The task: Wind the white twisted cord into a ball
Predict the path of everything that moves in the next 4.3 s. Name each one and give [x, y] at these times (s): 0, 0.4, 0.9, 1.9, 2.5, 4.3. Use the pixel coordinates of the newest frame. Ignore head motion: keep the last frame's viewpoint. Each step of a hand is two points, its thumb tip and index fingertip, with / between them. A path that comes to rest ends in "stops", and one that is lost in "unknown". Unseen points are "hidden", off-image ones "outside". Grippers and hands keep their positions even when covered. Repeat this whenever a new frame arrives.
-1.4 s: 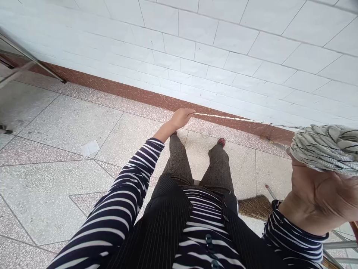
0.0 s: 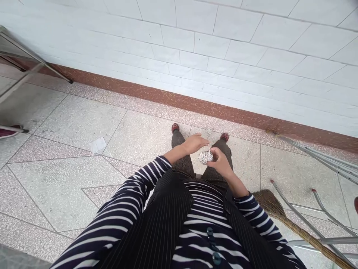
ball of white twisted cord: [206, 157] [217, 150] [211, 156] [233, 157] [249, 157] [329, 170]
left hand: [207, 144]/[206, 147] [202, 155]/[200, 160] [206, 160]/[203, 161] [200, 151]/[203, 153] [194, 136]/[200, 135] [192, 134]/[196, 132]
right hand: [207, 162]/[208, 152] [219, 154]/[221, 145] [209, 161]/[210, 153] [233, 163]/[233, 151] [250, 163]/[248, 146] [313, 159]/[317, 139]

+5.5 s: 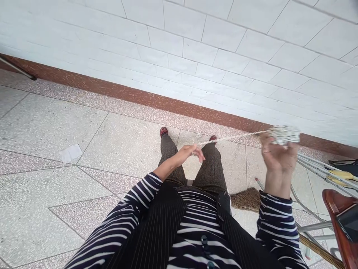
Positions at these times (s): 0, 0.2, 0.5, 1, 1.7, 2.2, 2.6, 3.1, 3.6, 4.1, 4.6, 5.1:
ball of white twisted cord: [284, 134] [284, 134] [248, 134] [239, 134] [276, 144] [253, 145] [254, 130] [213, 142] [205, 159] [202, 165] [239, 145] [206, 158]
left hand: [200, 145]/[203, 160] [194, 146]/[197, 160] [192, 137]/[193, 134] [210, 151]/[210, 157] [191, 133]/[191, 134] [215, 137]/[219, 128] [210, 155]/[210, 159] [200, 158]/[198, 161] [204, 150]/[202, 157] [196, 160]/[199, 163] [194, 158]/[193, 163] [195, 167]/[195, 167]
right hand: [280, 141]/[283, 131] [290, 140]/[289, 131] [249, 141]/[252, 131] [239, 139]/[242, 134] [277, 155]/[287, 133] [253, 153]/[254, 136] [254, 137]/[258, 130] [211, 146]/[215, 138] [206, 167]/[207, 154] [203, 171]/[202, 161] [240, 149]/[241, 141] [203, 164]/[203, 153]

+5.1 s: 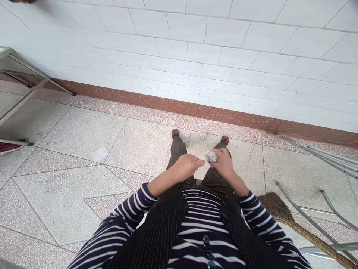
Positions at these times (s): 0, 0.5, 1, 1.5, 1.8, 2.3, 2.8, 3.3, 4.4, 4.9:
ball of white twisted cord: [213, 156] [211, 169] [236, 153] [283, 141] [281, 135] [238, 137] [233, 128] [210, 154] [213, 151] [229, 148]
left hand: [201, 165]/[202, 166] [204, 156]/[203, 159] [202, 159]/[204, 162] [193, 138]/[193, 142] [194, 132]/[196, 136] [219, 145]/[223, 133] [214, 154]/[207, 161] [208, 144]/[205, 150] [207, 166]/[205, 170] [212, 167]/[213, 169]
right hand: [211, 163]/[210, 152] [209, 177]/[209, 162] [235, 158]/[234, 148] [290, 150]/[291, 125] [286, 144]/[286, 120] [231, 146]/[236, 124] [230, 135]/[237, 124] [210, 162]/[210, 149] [211, 156]/[216, 146] [228, 153]/[232, 141]

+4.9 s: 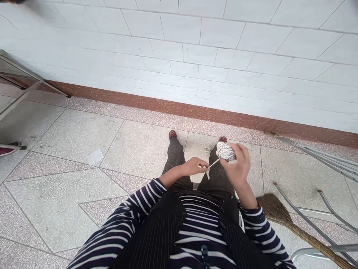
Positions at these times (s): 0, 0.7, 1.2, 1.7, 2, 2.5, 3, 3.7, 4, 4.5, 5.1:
ball of white twisted cord: [225, 152] [211, 183] [215, 177] [225, 179] [227, 184] [244, 179] [259, 160] [269, 163] [230, 156] [261, 157] [230, 169]
left hand: [209, 171]/[210, 172] [209, 161]/[207, 167] [201, 161]/[198, 167] [195, 151]/[197, 154] [196, 148]/[196, 154] [193, 149]/[192, 153] [200, 156]/[197, 161] [189, 142]/[191, 141] [221, 160]/[225, 149] [206, 149]/[208, 153] [204, 153]/[208, 145]
right hand: [224, 156]/[228, 145] [215, 190]/[208, 166] [217, 183]/[215, 162] [225, 182]/[220, 167] [225, 185]/[219, 171] [245, 174]/[234, 162] [261, 158]/[252, 142] [271, 162]/[259, 149] [229, 160]/[224, 145] [265, 159]/[259, 141] [231, 174]/[224, 154]

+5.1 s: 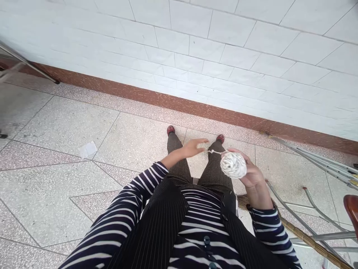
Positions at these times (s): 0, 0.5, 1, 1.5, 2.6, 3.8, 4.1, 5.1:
ball of white twisted cord: [233, 164] [225, 169] [238, 169] [260, 149] [244, 132] [254, 133] [221, 137] [226, 147]
left hand: [205, 149]/[209, 142] [210, 147]/[212, 149] [200, 141]/[202, 145] [197, 150]/[198, 154] [202, 142]/[200, 149] [200, 144]/[203, 141] [221, 145]/[221, 143] [211, 157]/[208, 164]
right hand: [235, 169]/[228, 150] [229, 173]/[222, 151] [241, 174]/[233, 152] [265, 150]/[263, 140] [247, 135]/[244, 122] unknown

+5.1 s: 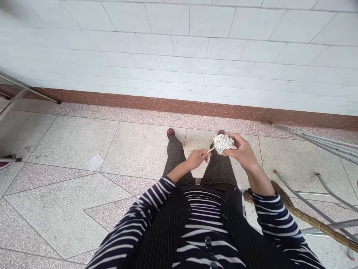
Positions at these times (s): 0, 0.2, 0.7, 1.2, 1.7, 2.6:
ball of white twisted cord: [223, 143] [220, 141] [206, 162] [223, 132] [211, 162] [221, 156]
left hand: [210, 155]/[208, 162] [203, 167]/[200, 172] [208, 152]/[207, 155] [208, 155]/[204, 163] [208, 153]/[206, 156] [204, 149]/[205, 153]
right hand: [222, 151]/[223, 137] [218, 147]/[223, 137] [209, 169]/[208, 153] [221, 141]/[224, 128] [213, 167]/[208, 155] [221, 162]/[219, 151]

